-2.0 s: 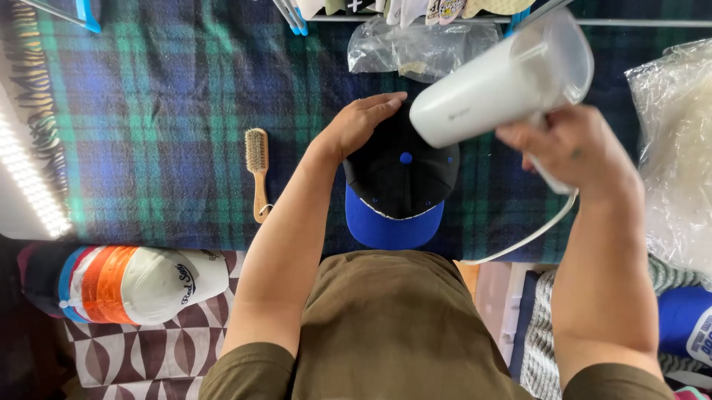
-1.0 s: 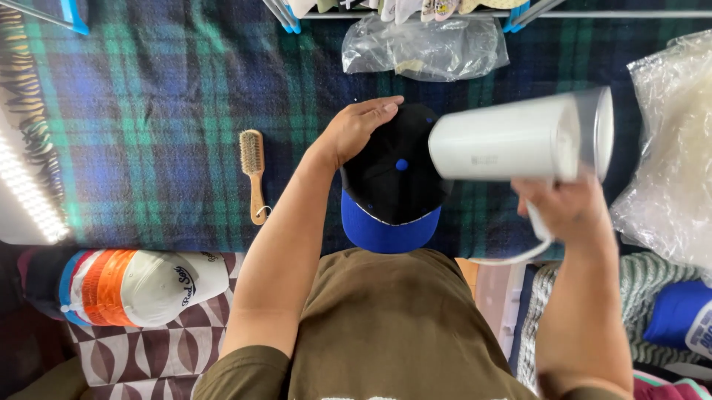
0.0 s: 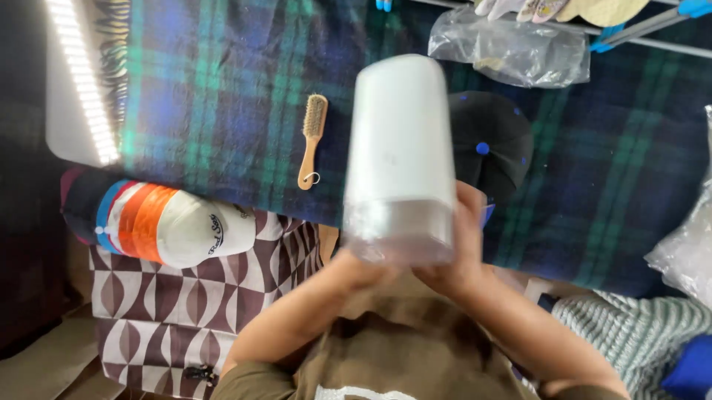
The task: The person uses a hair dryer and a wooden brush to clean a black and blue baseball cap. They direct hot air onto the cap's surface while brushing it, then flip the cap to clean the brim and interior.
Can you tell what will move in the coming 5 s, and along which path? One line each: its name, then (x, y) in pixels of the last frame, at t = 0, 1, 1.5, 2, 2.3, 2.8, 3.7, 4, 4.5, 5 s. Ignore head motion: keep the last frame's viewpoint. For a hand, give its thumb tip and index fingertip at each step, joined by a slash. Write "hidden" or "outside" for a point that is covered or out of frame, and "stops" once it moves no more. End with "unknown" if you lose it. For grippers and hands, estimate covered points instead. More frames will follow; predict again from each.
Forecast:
white handheld dryer/steamer: (400, 161) (228, 195) (287, 190) (412, 168) (423, 154) (645, 119) outside (568, 24) (646, 84) (618, 80)
wooden brush: (311, 137) (314, 119) (435, 153) (556, 114) (547, 113) (582, 190) (536, 142) (547, 116) (574, 176) (532, 201)
left hand: (409, 251)/(413, 184) (292, 208)/(286, 193) (340, 228)/(332, 201) (394, 215)/(390, 178) (407, 193)/(402, 141) (568, 134)/(563, 117) (541, 30)/(502, 5) (521, 68)/(490, 41) (574, 92)/(570, 100) (576, 92)/(580, 67)
right hand: (413, 227)/(433, 228) (309, 149)/(319, 144) (446, 208)/(453, 184) (557, 141)/(562, 128) (556, 147)/(546, 141) (575, 199)/(566, 198) (557, 177)/(556, 159) (555, 124)/(539, 128) (578, 197)/(568, 193) (547, 236)/(549, 214)

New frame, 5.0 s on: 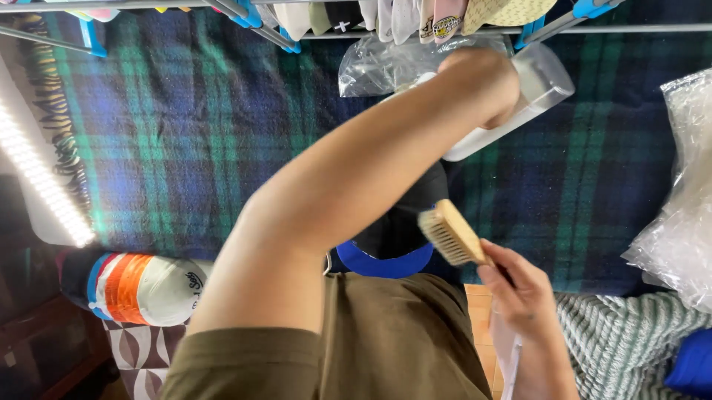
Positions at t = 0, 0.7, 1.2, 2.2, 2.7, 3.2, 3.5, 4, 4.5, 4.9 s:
white handheld dryer/steamer: (521, 100) (490, 211) (550, 176) (471, 187) (562, 195) (556, 118) (385, 105) (471, 175) (498, 67) (250, 96)
wooden brush: (458, 237) (503, 234) (508, 244) (508, 216) (497, 229) (485, 243) (452, 154) (485, 166) (517, 179) (414, 113)
left hand: (476, 121)/(483, 88) (421, 211)/(419, 203) (503, 213)/(512, 186) (405, 210)/(395, 191) (511, 234)/(516, 204) (482, 157)/(477, 142) (335, 171)/(315, 135) (391, 188)/(392, 185) (442, 108)/(441, 87) (247, 166)/(225, 146)
right hand: (484, 267)/(485, 241) (504, 243)/(503, 233) (513, 261)/(513, 250) (516, 233)/(512, 222) (521, 247)/(517, 241) (494, 281)/(499, 259) (475, 178)/(471, 169) (520, 212)/(518, 207) (531, 215)/(531, 201) (442, 136)/(444, 115)

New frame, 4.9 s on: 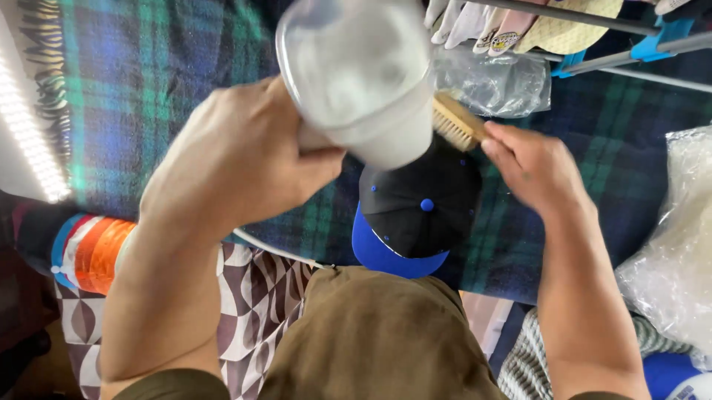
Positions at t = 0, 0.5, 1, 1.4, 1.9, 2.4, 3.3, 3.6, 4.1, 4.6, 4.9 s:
white handheld dryer/steamer: (358, 80) (511, 111) (337, 102) (320, 140) (374, 90) (317, 142) (529, 129) (441, 70) (247, 135) (403, 142) (312, 168)
wooden brush: (461, 124) (515, 176) (429, 180) (426, 96) (514, 152) (426, 181) (544, 182) (532, 173) (389, 105) (503, 131) (516, 167)
left hand: (338, 151)/(315, 126) (445, 149)/(437, 128) (323, 132)/(322, 132) (306, 188)/(302, 164) (348, 119)/(337, 120) (302, 169)/(305, 165) (462, 151)/(451, 138) (404, 97)/(384, 100) (243, 189)/(233, 184) (372, 198)/(347, 169) (304, 204)/(303, 208)
right hand: (488, 151)/(488, 131) (528, 194)/(526, 184) (469, 194)/(460, 170) (461, 109)/(458, 101) (540, 180)/(542, 162) (469, 197)/(457, 169) (559, 200)/(560, 186) (558, 211)/(563, 189) (413, 111)/(424, 103) (526, 166)/(534, 143) (536, 199)/(544, 180)

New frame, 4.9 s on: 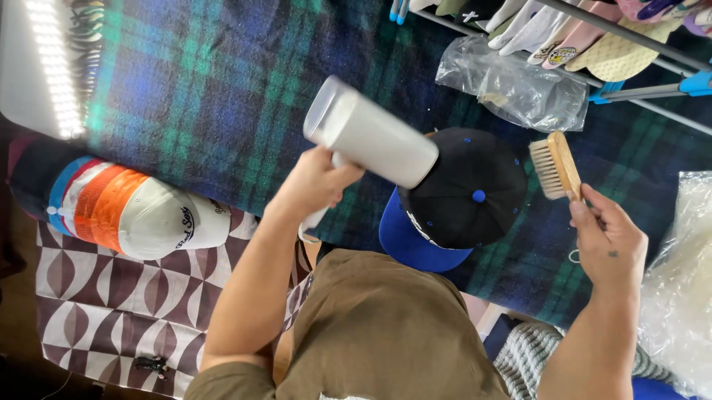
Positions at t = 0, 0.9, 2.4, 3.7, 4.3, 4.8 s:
white handheld dryer/steamer: (369, 136) (355, 164) (380, 117) (381, 111) (351, 136) (513, 72)
wooden brush: (558, 170) (467, 75) (545, 150) (522, 179) (483, 75) (565, 167)
left hand: (356, 171)/(351, 176) (344, 199)/(333, 190) (364, 145)/(359, 148) (369, 142)/(361, 143) (335, 186)/(315, 182) (471, 102)/(460, 95)
right hand: (575, 202)/(584, 186) (493, 93)/(496, 74) (556, 183)/(557, 168) (555, 218)/(558, 193) (516, 90)/(510, 81) (584, 198)/(584, 186)

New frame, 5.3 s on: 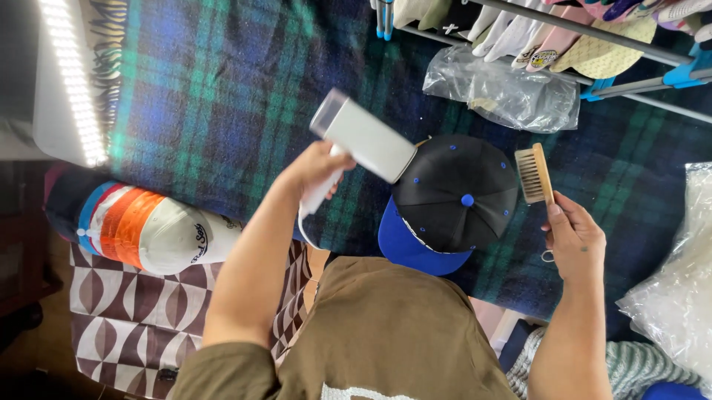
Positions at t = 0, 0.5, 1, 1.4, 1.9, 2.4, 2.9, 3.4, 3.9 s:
white handheld dryer/steamer: (363, 137) (382, 145) (364, 139) (344, 185) (336, 209) (424, 225) (367, 261) (453, 241) (364, 255)
wooden brush: (537, 178) (557, 179) (548, 182) (448, 198) (488, 86) (546, 180) (539, 190) (541, 186) (535, 214)
left hand: (350, 163)/(351, 161) (363, 194)/(348, 187) (353, 175)/(348, 171) (340, 210)/(334, 216) (336, 244)/(310, 205) (400, 252)/(379, 224) (397, 267)/(385, 231) (407, 267)/(394, 251) (386, 264)/(373, 238)
right hand: (554, 206)/(550, 195) (572, 214)/(572, 198) (563, 222)/(572, 201) (488, 213)/(479, 194) (511, 111)/(512, 93) (559, 215)/(560, 197) (548, 225)/(550, 206) (552, 229)/(553, 210) (541, 252)/(545, 236)

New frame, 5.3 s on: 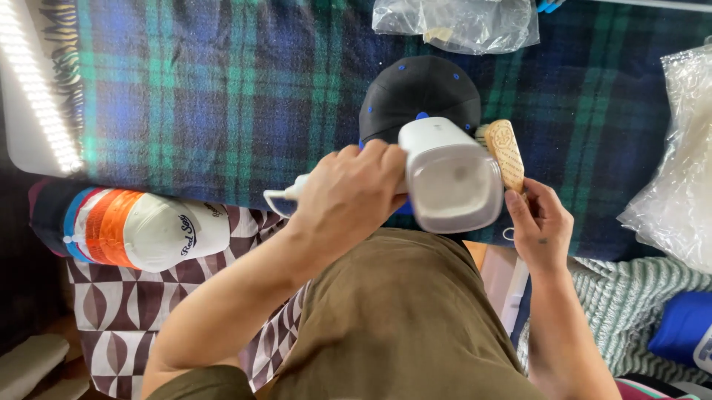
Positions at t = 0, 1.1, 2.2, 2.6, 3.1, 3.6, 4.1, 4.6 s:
white handheld dryer/steamer: (449, 174) (447, 231) (330, 223) (407, 199) (414, 179) (349, 174) (524, 110) (578, 121)
wooden brush: (504, 158) (527, 163) (451, 192) (529, 181) (525, 173) (519, 94) (524, 182) (534, 179)
left hand: (397, 198)/(387, 170) (405, 229)/(405, 223) (322, 233)/(313, 218) (359, 213)/(359, 191) (368, 208)/(362, 177) (327, 199)/(316, 173) (456, 117)/(454, 98) (552, 126)/(543, 117)
right hand: (514, 195)/(523, 184) (533, 192)/(541, 187) (472, 214)/(470, 213) (521, 210)/(515, 214) (520, 205)/(515, 207) (522, 131)/(524, 134) (524, 186)/(519, 190) (538, 192)/(525, 198)

